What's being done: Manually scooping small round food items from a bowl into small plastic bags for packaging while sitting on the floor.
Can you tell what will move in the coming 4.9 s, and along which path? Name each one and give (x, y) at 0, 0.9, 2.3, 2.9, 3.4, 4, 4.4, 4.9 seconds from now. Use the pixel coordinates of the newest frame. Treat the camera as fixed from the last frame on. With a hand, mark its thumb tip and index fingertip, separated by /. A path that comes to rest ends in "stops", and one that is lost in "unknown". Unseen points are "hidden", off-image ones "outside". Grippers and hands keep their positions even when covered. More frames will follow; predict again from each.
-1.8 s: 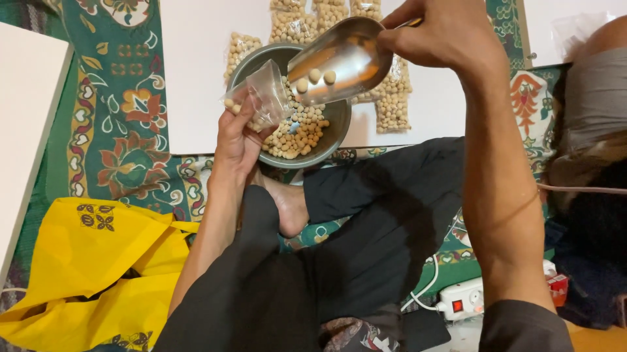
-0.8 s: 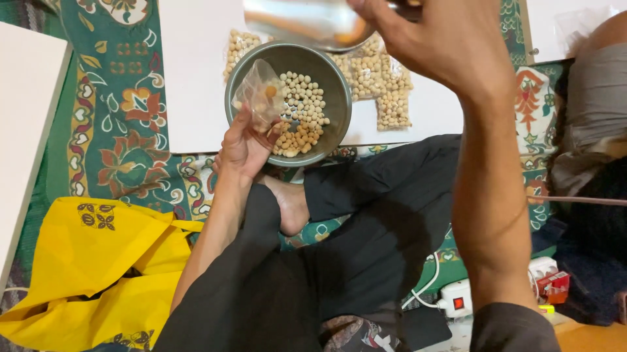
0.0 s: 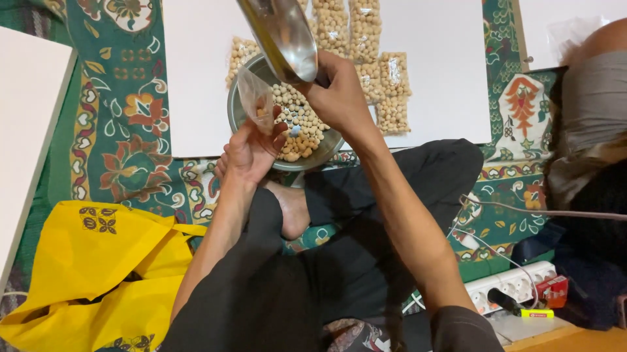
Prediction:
metal scoop: (284, 37) (286, 123) (325, 71) (359, 95) stops
small clear plastic bag: (257, 101) (224, 101) (254, 103) (271, 103) (252, 116) (267, 114) (269, 120) (273, 119)
left hand: (252, 118)/(265, 100) (222, 116)/(230, 108) (249, 112)/(254, 106) (270, 113)/(261, 110) (236, 103)/(268, 97) (261, 116)/(262, 104) (264, 109)/(265, 117) (251, 104)/(265, 103)
right hand: (289, 80)/(292, 70) (309, 108)/(313, 100) (349, 59)/(369, 49) (260, 120)/(268, 93) (246, 126)/(246, 121) (265, 103)/(272, 102) (279, 105)/(275, 104) (280, 112)/(277, 93)

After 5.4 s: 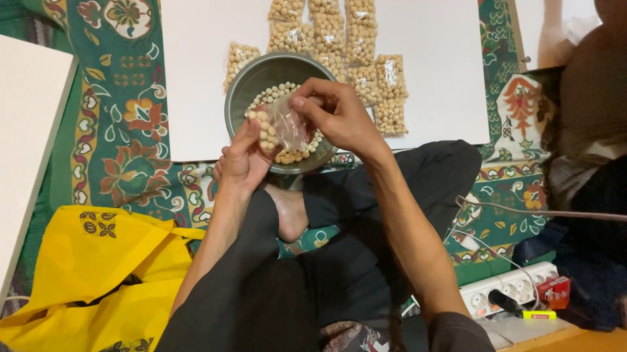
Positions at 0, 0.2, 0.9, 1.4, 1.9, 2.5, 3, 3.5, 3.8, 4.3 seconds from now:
metal scoop: (302, 119) (302, 119) (302, 119) (302, 119) (302, 119) (302, 119) (302, 119) (281, 122) (283, 120) (333, 86)
small clear plastic bag: (278, 125) (275, 128) (269, 127) (267, 127) (268, 128) (266, 129) (261, 124) (228, 121) (218, 120) (251, 119)
left hand: (254, 121)/(263, 106) (255, 124)/(256, 114) (252, 116)/(256, 105) (252, 113)/(264, 115) (250, 112)/(259, 114) (247, 112)/(256, 113) (239, 111)/(251, 108) (210, 121)/(216, 111) (214, 119)/(215, 118) (243, 123)/(240, 104)
right hand: (296, 101)/(289, 104) (300, 110)/(288, 109) (285, 120)/(284, 116) (285, 121)/(289, 99) (286, 118)/(283, 107) (287, 123)/(287, 110) (270, 126)/(262, 92) (301, 114)/(297, 100) (304, 112)/(297, 96) (359, 73)/(353, 49)

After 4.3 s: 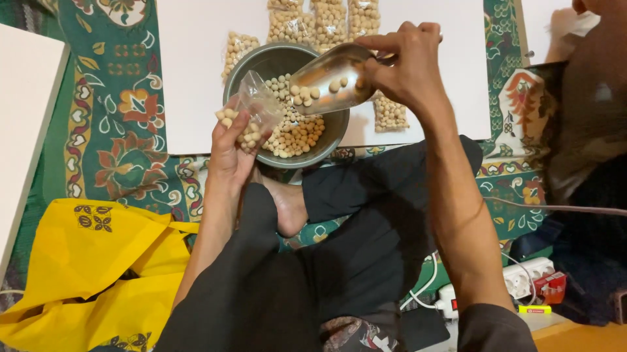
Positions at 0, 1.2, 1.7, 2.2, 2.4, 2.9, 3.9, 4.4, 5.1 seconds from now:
metal scoop: (335, 78) (307, 90) (302, 112) stops
small clear plastic bag: (251, 111) (257, 126) (258, 122) (285, 114) (284, 126) (273, 110) (264, 119) (259, 113) (264, 111)
left hand: (243, 115)/(240, 96) (248, 124)/(249, 117) (255, 120)/(242, 120) (256, 122)/(252, 87) (273, 129)/(264, 85) (262, 118)/(257, 111) (267, 125)/(262, 109) (262, 119)/(253, 103) (249, 113)/(254, 101)
right hand: (362, 65)/(356, 40) (333, 90)/(332, 57) (256, 148)/(265, 93) (298, 98)/(289, 101) (296, 105)/(286, 110) (274, 123)/(285, 117) (266, 136)/(282, 128) (271, 134)/(275, 122) (267, 122)/(274, 97)

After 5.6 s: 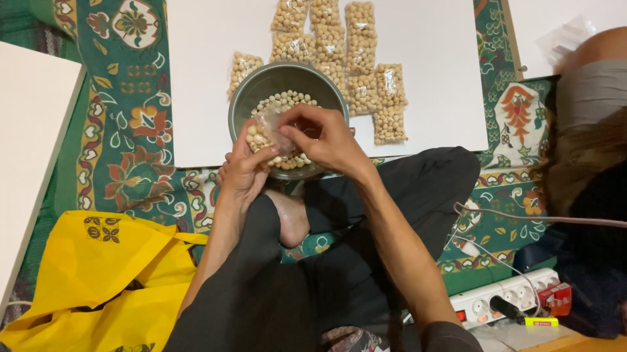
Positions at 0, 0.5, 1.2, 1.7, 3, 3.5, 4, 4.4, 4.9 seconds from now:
metal scoop: (306, 127) (306, 127) (306, 127) (281, 128) (311, 99) (335, 81) (283, 131) stops
small clear plastic bag: (267, 134) (274, 139) (265, 139) (228, 134) (257, 131) (255, 130) (246, 128) stops
flat black pouch: hidden hidden (416, 337) (416, 337) (416, 337) (416, 337) (416, 337) (423, 342) (436, 339)
left hand: (278, 149)/(261, 117) (281, 155)/(264, 112) (242, 131)/(254, 126) (205, 128)/(219, 125) (240, 127)/(255, 111) (236, 130)/(249, 117) (226, 129)/(241, 116) stops
right hand: (287, 129)/(280, 125) (286, 153)/(286, 136) (294, 120)/(294, 111) (299, 128)/(297, 112) (349, 74)/(340, 53) (373, 70)/(369, 47) (384, 239)/(386, 234) (428, 350)/(427, 324) outside/(412, 347)

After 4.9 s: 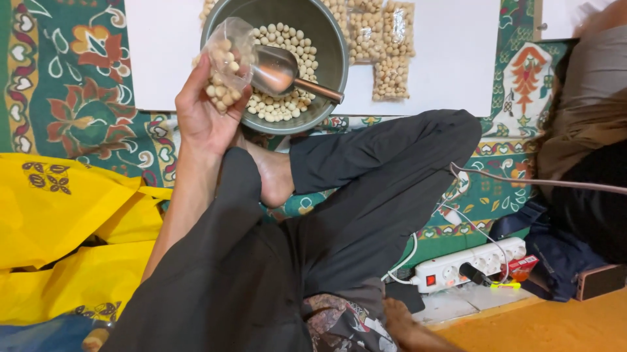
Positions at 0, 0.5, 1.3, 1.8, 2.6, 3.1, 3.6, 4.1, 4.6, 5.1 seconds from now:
metal scoop: (273, 71) (273, 71) (273, 71) (273, 71) (274, 58) (345, 18) (329, 18) (284, 70) (290, 70) (290, 70)
small clear plastic bag: (227, 63) (228, 66) (224, 68) (223, 69) (179, 60) (244, 55) (251, 63) (237, 65) (255, 65) (271, 59)
left hand: (203, 62)/(223, 48) (204, 65)/(221, 50) (202, 66)/(220, 51) (199, 68)/(219, 54) (158, 59)/(175, 42) (234, 51)/(245, 38) (230, 50)/(252, 44) (225, 64)/(223, 33) (238, 58)/(252, 48) (262, 75)/(270, 41)
right hand: (382, 315)/(381, 303) (387, 315)/(373, 302) (377, 316)/(363, 289) (294, 85)/(311, 57) (311, 51)/(306, 35) outside outside (310, 91)/(300, 36) (276, 52)/(271, 42) (294, 38)/(291, 29)

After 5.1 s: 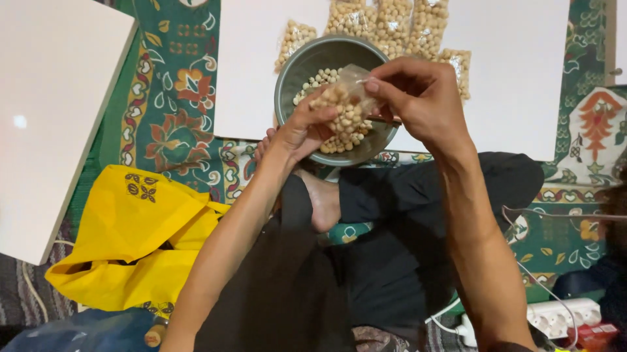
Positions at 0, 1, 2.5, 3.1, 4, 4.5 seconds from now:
metal scoop: (377, 116) (377, 116) (324, 101) (415, 69) (384, 68) (357, 110)
small clear plastic bag: (345, 102) (352, 124) (259, 77) (308, 94) (307, 90) (325, 104)
left hand: (334, 114)/(344, 86) (357, 141)/(354, 121) (287, 83)/(260, 68) (324, 109)/(310, 84) (334, 108)/(312, 81) (346, 132)/(334, 97)
right hand: (369, 87)/(368, 80) (370, 113)/(377, 106) (350, 95)/(353, 84) (457, 67)/(460, 41) (421, 71)/(433, 63) (383, 122)/(366, 89)

